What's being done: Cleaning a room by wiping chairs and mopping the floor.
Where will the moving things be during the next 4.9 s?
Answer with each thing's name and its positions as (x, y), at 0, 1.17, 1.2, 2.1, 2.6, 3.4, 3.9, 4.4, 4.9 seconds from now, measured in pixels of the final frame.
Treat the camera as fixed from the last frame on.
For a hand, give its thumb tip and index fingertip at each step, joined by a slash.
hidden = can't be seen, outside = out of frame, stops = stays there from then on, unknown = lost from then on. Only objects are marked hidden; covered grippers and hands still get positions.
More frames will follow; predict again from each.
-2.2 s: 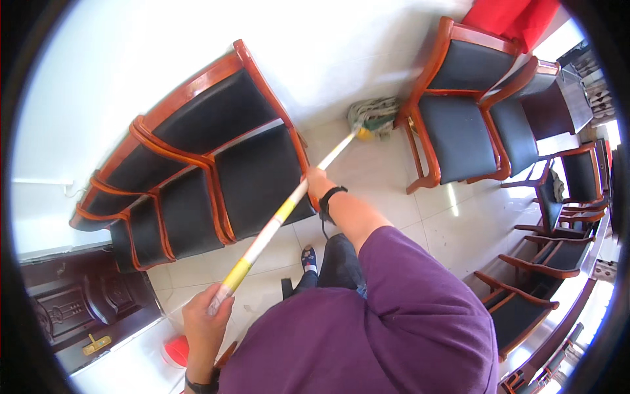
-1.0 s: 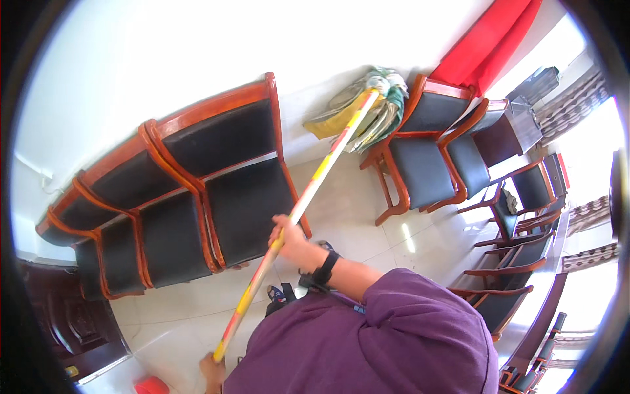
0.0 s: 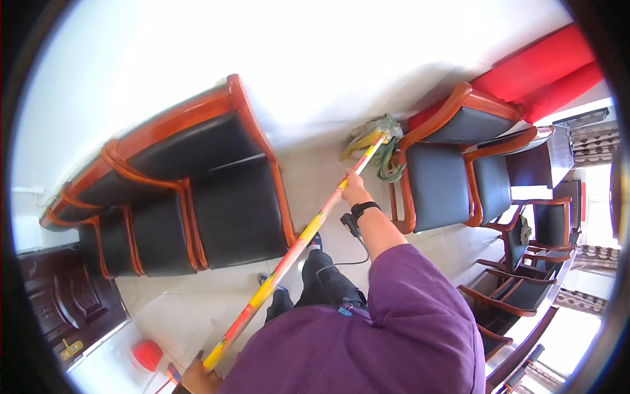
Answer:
string mop with yellow and red handle: (323, 215) (271, 220) (276, 218) (271, 203) (312, 193) (264, 216) (304, 202) (284, 220) (303, 242)
left hand: (209, 368)/(201, 370) (152, 374)/(148, 374) (151, 367)/(148, 366) (144, 386)/outside (191, 278)/(189, 278) unknown
right hand: (346, 168)/(346, 175) (284, 188)/(287, 197) (297, 181)/(298, 189) (259, 208)/(260, 212) (328, 175)/(329, 176) (238, 225)/(238, 229) (313, 187)/(314, 188) (297, 195)/(297, 198) (319, 213)/(319, 214)

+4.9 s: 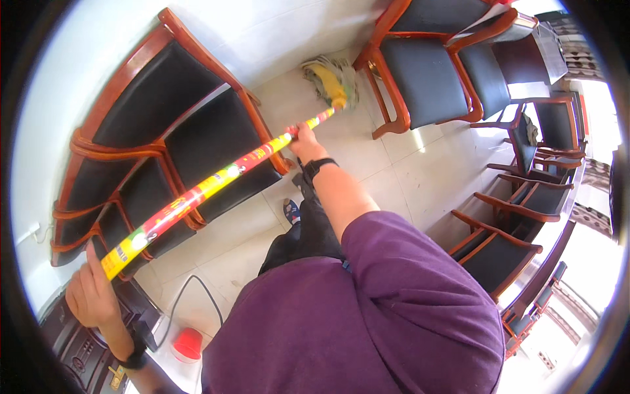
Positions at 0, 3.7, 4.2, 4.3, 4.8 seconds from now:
string mop with yellow and red handle: (276, 145) (197, 346) (184, 373) (182, 378) outside
right hand: (299, 123)/(299, 125) (170, 338)/(170, 336) (171, 375)/(171, 374) (171, 381)/(170, 380) (176, 382)/(176, 381)

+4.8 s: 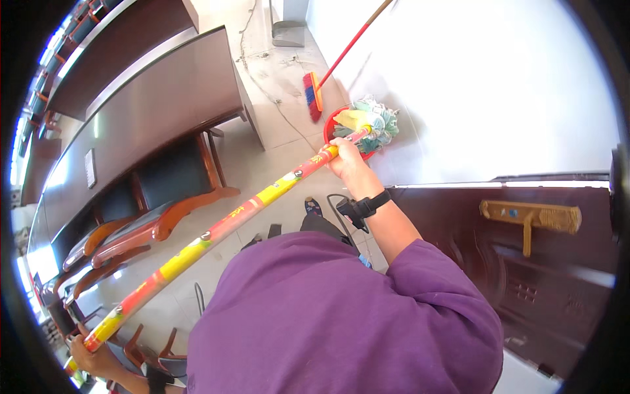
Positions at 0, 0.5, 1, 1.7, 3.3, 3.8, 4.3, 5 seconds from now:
string mop with yellow and red handle: (288, 181) (312, 173) (302, 176) (298, 203) (262, 276) (260, 280) (287, 222) (298, 211)
left hand: (80, 329)/(81, 338) (170, 232)/(173, 248) (222, 227)/(222, 228) (262, 257)/(257, 260) (218, 352)/(215, 349) (221, 350)/(215, 349) (215, 338)/(212, 340) (258, 321)/(246, 323)
right hand: (330, 141)/(332, 141) (339, 148)/(339, 150) (332, 150)/(329, 152) (326, 152)/(327, 155) (321, 178)/(321, 184) (320, 185)/(321, 189) (309, 180)/(308, 180) (306, 183)/(306, 183)

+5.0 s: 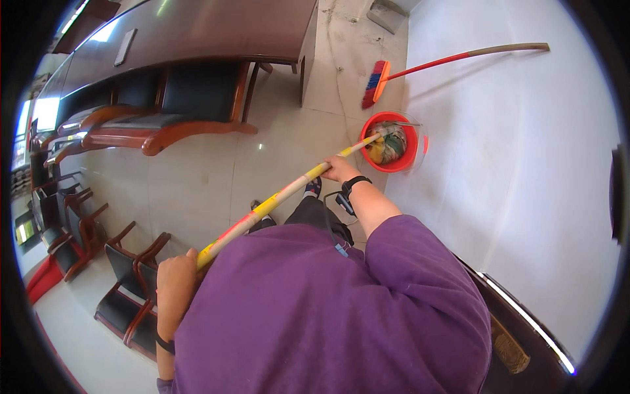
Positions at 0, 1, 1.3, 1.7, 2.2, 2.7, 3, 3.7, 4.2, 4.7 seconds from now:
string mop with yellow and red handle: (300, 182) (275, 222) (259, 237) (261, 231) (265, 214) (270, 212) (268, 214) (263, 211) (266, 210) (253, 216)
left hand: (202, 270)/(190, 266) (172, 286)/(168, 284) (175, 281)/(166, 282) (175, 273)/(168, 278) (168, 260)/(163, 266) (162, 261)/(159, 266) (168, 258)/(165, 263) (173, 252)/(166, 255) (174, 255)/(167, 257) (177, 258)/(171, 258)
right hand: (324, 157)/(325, 158) (314, 188)/(315, 194) (312, 194)/(314, 200) (314, 190)/(316, 195) (324, 172)/(325, 176) (313, 180)/(314, 183) (313, 182)/(315, 185) (315, 178)/(317, 181) stops

